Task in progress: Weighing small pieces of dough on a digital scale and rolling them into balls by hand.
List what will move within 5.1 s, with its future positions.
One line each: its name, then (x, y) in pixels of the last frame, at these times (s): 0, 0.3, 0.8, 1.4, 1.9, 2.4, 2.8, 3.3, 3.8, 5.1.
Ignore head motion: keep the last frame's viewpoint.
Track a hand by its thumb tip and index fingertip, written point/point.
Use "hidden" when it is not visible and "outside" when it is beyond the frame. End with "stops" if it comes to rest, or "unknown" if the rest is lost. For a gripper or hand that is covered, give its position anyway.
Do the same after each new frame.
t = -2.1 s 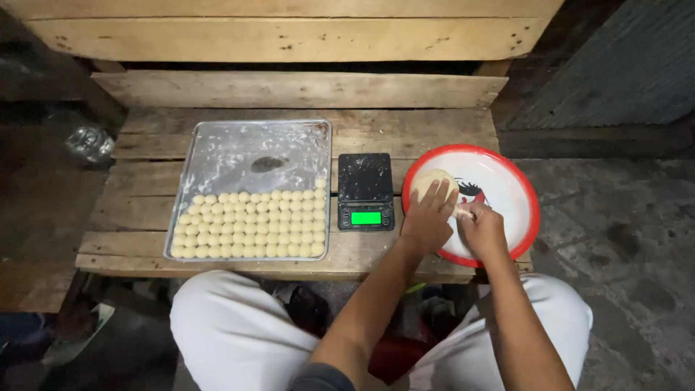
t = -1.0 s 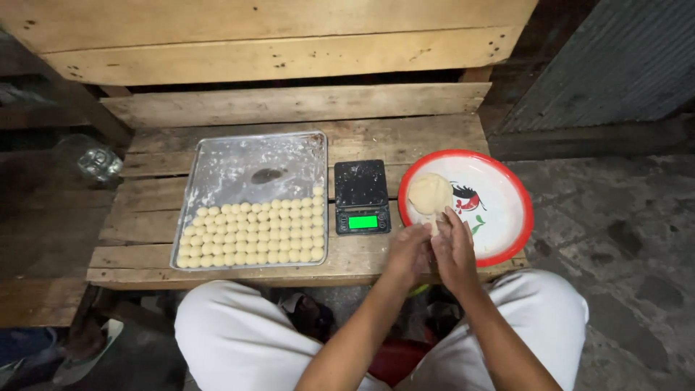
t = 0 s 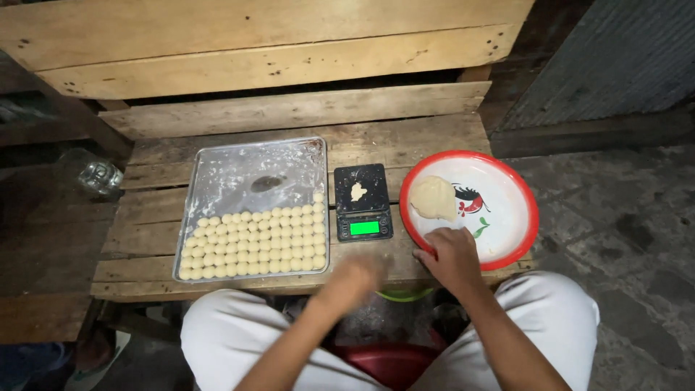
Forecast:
small dough scrap: hidden hidden hidden hidden (455, 216) (468, 226) (444, 218) (369, 197) hidden hidden
left hand: (384, 278)/(383, 274) (397, 345)/(396, 344) (398, 331)/(396, 330) (446, 256)/(454, 241) (440, 231)/(453, 202) (438, 226)/(453, 200) (438, 217)/(441, 212) (382, 197)/(376, 192) (362, 192)/(357, 196) (405, 357)/(407, 355)
right hand: (418, 253)/(425, 238) (421, 252)/(423, 239) (442, 232)/(452, 223) (451, 216)/(456, 213) (452, 223)/(457, 219) (468, 232)/(464, 223) (446, 230)/(442, 219) (440, 220)/(477, 187) (443, 216)/(461, 187) (416, 216)/(419, 198)

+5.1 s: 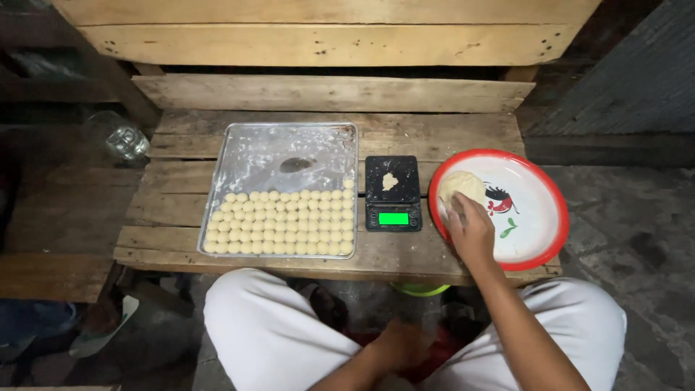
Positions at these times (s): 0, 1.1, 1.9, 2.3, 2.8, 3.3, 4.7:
left hand: (425, 350)/(426, 349) (453, 320)/(461, 306) (464, 235)/(471, 207) (451, 325)/(452, 318) (438, 348)/(448, 324) (435, 349)/(447, 330) (436, 350)/(434, 343)
right hand: (452, 212)/(457, 194) (473, 217)/(480, 209) (493, 206)/(488, 205) (447, 196)/(451, 214) (390, 175)/(387, 179) (392, 167)/(399, 162) (391, 185)/(384, 174)

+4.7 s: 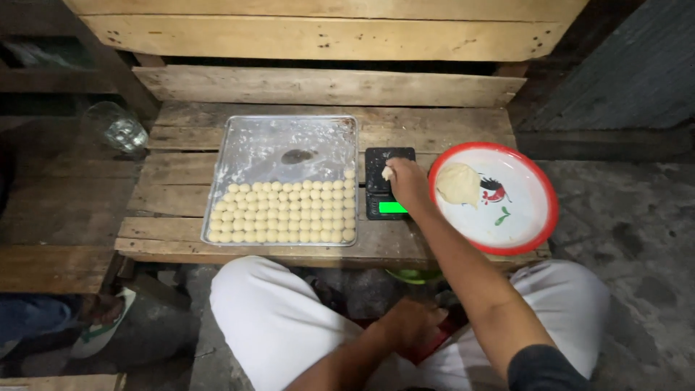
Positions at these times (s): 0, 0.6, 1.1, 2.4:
small dough piece: (388, 173) (403, 232) hidden hidden
left hand: (440, 328)/(438, 322) (399, 245)/(420, 245) (392, 242)/(403, 257) (389, 253)/(421, 234)
right hand: (394, 174)/(387, 163) (406, 231)/(409, 217) (399, 272)/(400, 246) (410, 354)/(413, 284)

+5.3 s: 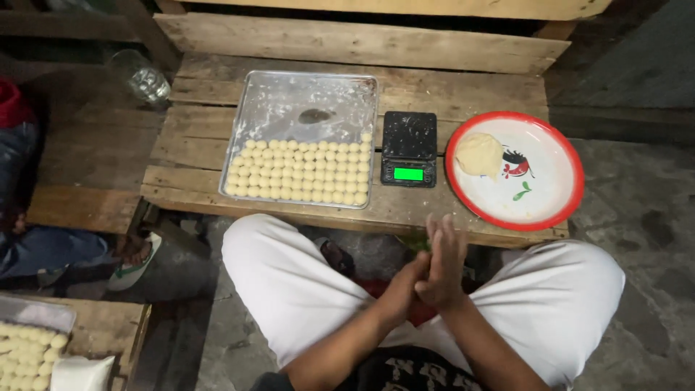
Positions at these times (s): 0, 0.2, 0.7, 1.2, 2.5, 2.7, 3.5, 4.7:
small dough piece: hidden hidden (373, 217) (341, 125) (357, 137) stops
left hand: (419, 255)/(443, 260) (430, 271)/(435, 239) (380, 222)/(377, 210) (349, 124)/(347, 135) (443, 199)/(448, 189) (476, 227)/(479, 216) (490, 220)/(486, 208) (474, 184)/(488, 155)
right hand: (419, 283)/(431, 242) (403, 307)/(416, 249) (521, 236)/(578, 206) (581, 206)/(599, 195) (496, 193)/(501, 179) (478, 176)/(481, 167) (493, 182)/(494, 176) (482, 181)/(490, 162)

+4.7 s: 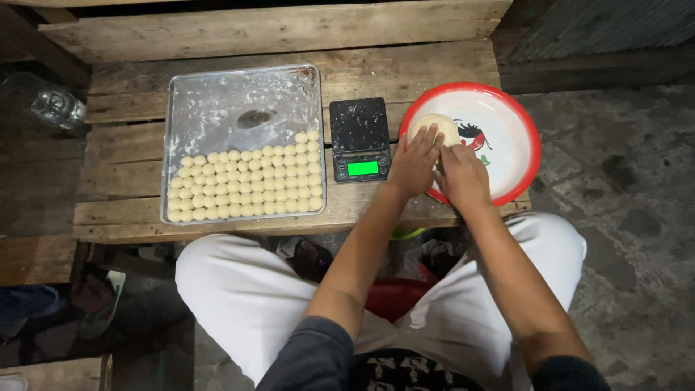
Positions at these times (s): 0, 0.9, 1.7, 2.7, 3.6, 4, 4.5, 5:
small dough piece: hidden (472, 172) (400, 150) (355, 129) stops
left hand: (431, 170)/(442, 137) (430, 165)/(443, 130) (406, 156)/(400, 156) (397, 284)/(392, 280) (392, 260)/(381, 273) (389, 263)/(381, 276) (399, 264)/(387, 273) (403, 276)/(395, 277)
right hand: (437, 167)/(442, 147) (474, 181)/(471, 166) (448, 178)/(481, 142) (441, 176)/(452, 180) (439, 174)/(441, 175) (430, 169)/(435, 158) (438, 160)/(441, 160) (447, 124)/(444, 125)

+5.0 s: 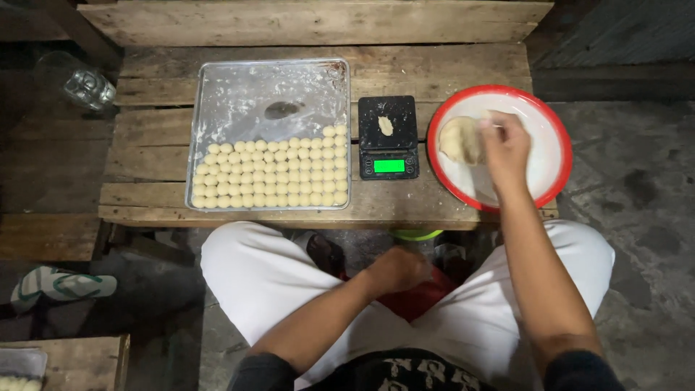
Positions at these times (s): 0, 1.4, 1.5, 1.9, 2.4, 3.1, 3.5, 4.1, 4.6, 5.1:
tiny dough bit: hidden hidden hidden hidden (467, 150) (392, 129) (394, 126) (388, 136) stops
left hand: (426, 275)/(418, 276) (423, 276)/(418, 279) (421, 276)/(416, 277) (423, 277)/(415, 279) (423, 275)/(414, 279) (419, 279)/(416, 278) (425, 280)/(419, 281) (425, 286)/(416, 288) stops
right hand: (487, 123)/(483, 124) (453, 164)/(457, 149) (455, 160)/(457, 154) (464, 156)/(467, 154) (475, 144)/(471, 145) (392, 128)/(393, 128) (396, 125)/(397, 116) (403, 123)/(388, 107) (390, 124)/(373, 112) (388, 121)/(370, 115)

